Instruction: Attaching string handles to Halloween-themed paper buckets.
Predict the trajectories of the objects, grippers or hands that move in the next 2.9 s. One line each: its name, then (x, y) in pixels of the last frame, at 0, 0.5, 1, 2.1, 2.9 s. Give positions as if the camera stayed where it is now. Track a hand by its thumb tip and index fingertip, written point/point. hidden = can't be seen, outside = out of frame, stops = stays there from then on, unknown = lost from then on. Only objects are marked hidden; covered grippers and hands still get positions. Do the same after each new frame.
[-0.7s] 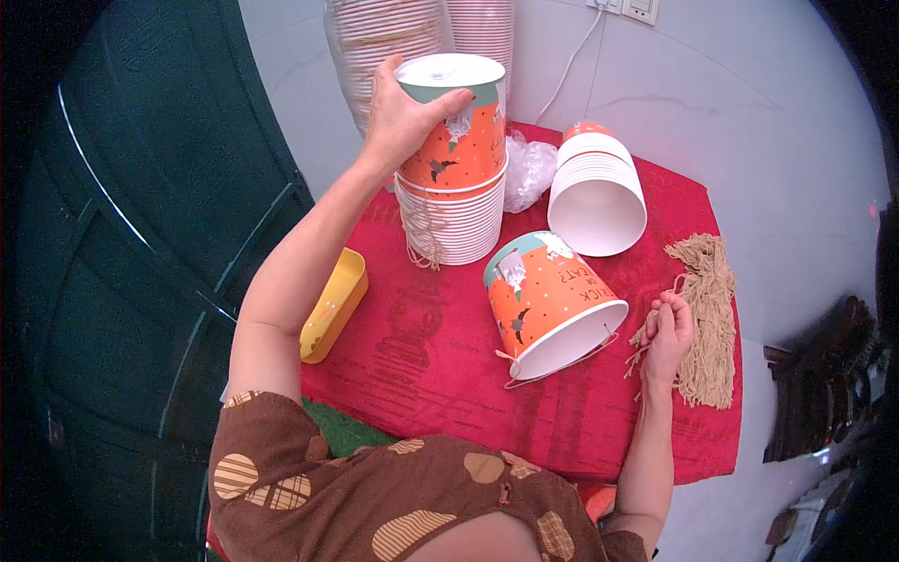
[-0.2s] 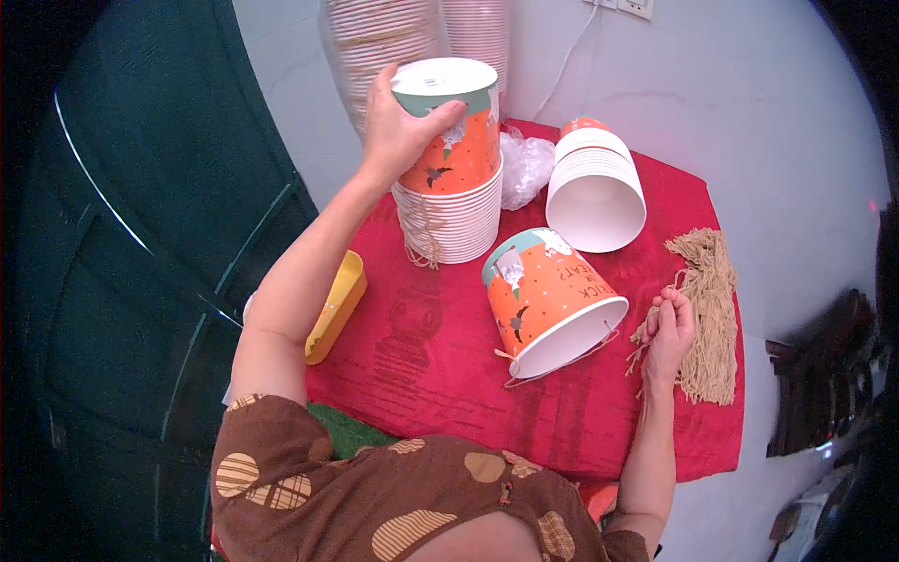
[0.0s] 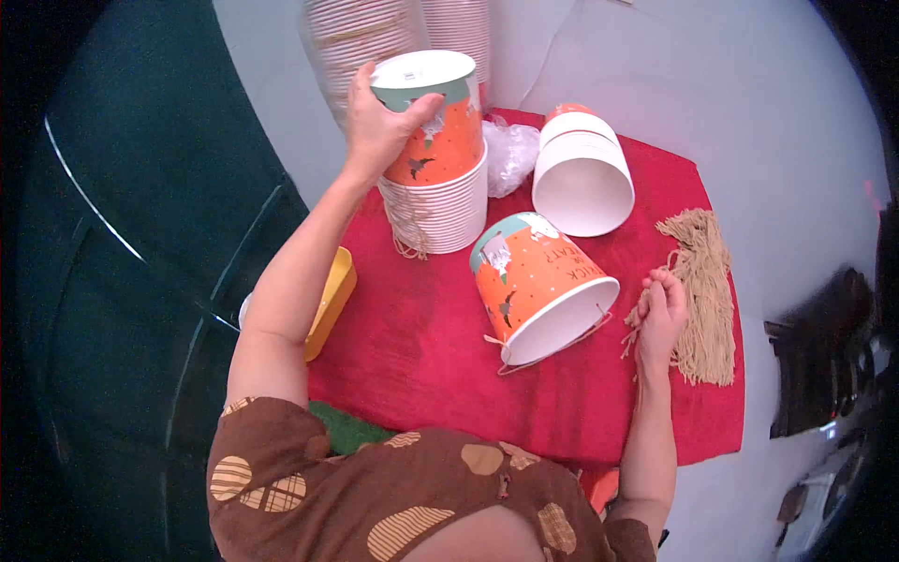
orange Halloween paper bucket with string handle: (541, 288) (541, 288) (537, 289) (486, 244) (434, 196)
left hand: (435, 98)/(371, 66) (451, 212)/(428, 197) (479, 262)/(482, 306) (406, 204)/(444, 204) (317, 174)/(385, 164)
right hand: (655, 280)/(652, 273) (625, 287)/(621, 273) (586, 299)/(591, 274) (653, 283)/(628, 266) (613, 282)/(604, 272)

